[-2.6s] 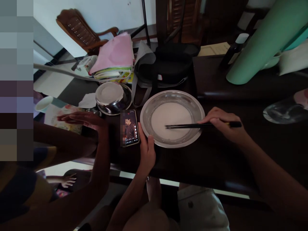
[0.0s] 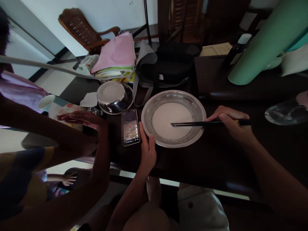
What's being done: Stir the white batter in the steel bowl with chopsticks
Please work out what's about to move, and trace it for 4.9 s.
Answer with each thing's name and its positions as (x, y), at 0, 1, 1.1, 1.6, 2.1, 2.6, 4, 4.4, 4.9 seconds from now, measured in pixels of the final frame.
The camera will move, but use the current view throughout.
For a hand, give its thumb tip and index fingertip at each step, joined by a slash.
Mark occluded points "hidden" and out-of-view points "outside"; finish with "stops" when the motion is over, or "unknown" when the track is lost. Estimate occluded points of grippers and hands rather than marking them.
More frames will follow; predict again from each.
pair of black chopsticks: (211, 123) (211, 123) (202, 123) (213, 120) (202, 124) (211, 119) (194, 124) (206, 117) (208, 113)
right hand: (214, 114)/(206, 120) (213, 115)/(208, 124) (209, 120)/(204, 126) (215, 112)/(208, 122) (208, 121)/(202, 126) (213, 113)/(207, 122) (192, 131)/(196, 128) (219, 104)/(214, 108) (218, 97)/(219, 101)

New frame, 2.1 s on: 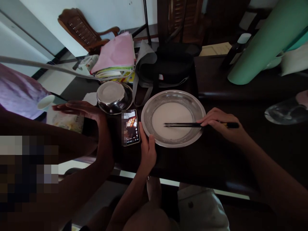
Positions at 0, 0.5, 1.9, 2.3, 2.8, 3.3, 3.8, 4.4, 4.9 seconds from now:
pair of black chopsticks: (202, 124) (211, 119) (194, 124) (206, 117) (208, 113) (214, 117) (210, 125) (205, 118) (212, 123)
right hand: (208, 121)/(202, 126) (213, 114)/(207, 122) (192, 131)/(196, 128) (219, 105)/(214, 109) (218, 97)/(219, 101) (222, 104)/(215, 117) (218, 112)/(211, 123) (211, 115)/(205, 121) (217, 113)/(209, 124)

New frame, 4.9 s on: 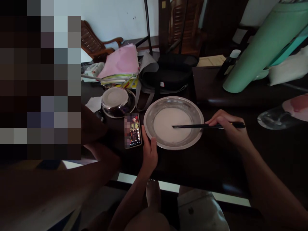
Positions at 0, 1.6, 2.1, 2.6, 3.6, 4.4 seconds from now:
pair of black chopsticks: (209, 126) (206, 128) (198, 131) (202, 126) (198, 128) (203, 127)
right hand: (212, 117)/(206, 127) (210, 121)/(205, 130) (206, 124)/(201, 131) (208, 121)/(203, 128) (206, 122)/(201, 129) (208, 121)/(204, 129)

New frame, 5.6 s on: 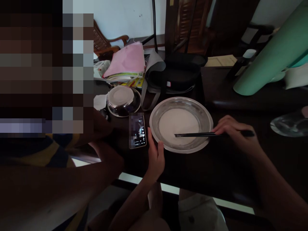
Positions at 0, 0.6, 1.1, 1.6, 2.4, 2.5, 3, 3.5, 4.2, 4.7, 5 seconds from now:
pair of black chopsticks: (214, 134) (213, 127) (223, 131) (211, 135) (211, 133) (206, 129) (217, 128) (218, 131) (221, 129) (211, 133) (218, 133)
right hand: (221, 127)/(214, 134) (220, 125)/(213, 131) (226, 123)/(219, 133) (219, 128)/(213, 135) (219, 127)/(213, 135) (215, 128)/(210, 134) (225, 124)/(217, 132) (224, 124)/(216, 133) (226, 123)/(218, 133) (221, 127)/(214, 134) (224, 125)/(216, 134)

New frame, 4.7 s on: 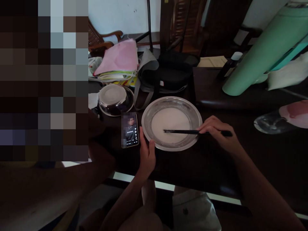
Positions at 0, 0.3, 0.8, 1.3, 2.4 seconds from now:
pair of black chopsticks: (198, 132) (204, 132) (196, 129) (207, 130) (202, 132)

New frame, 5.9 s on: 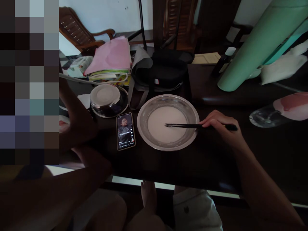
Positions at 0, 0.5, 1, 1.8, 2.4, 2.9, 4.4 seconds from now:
pair of black chopsticks: (201, 126) (204, 129) (195, 130) (195, 125) (196, 128) (197, 127) (192, 129)

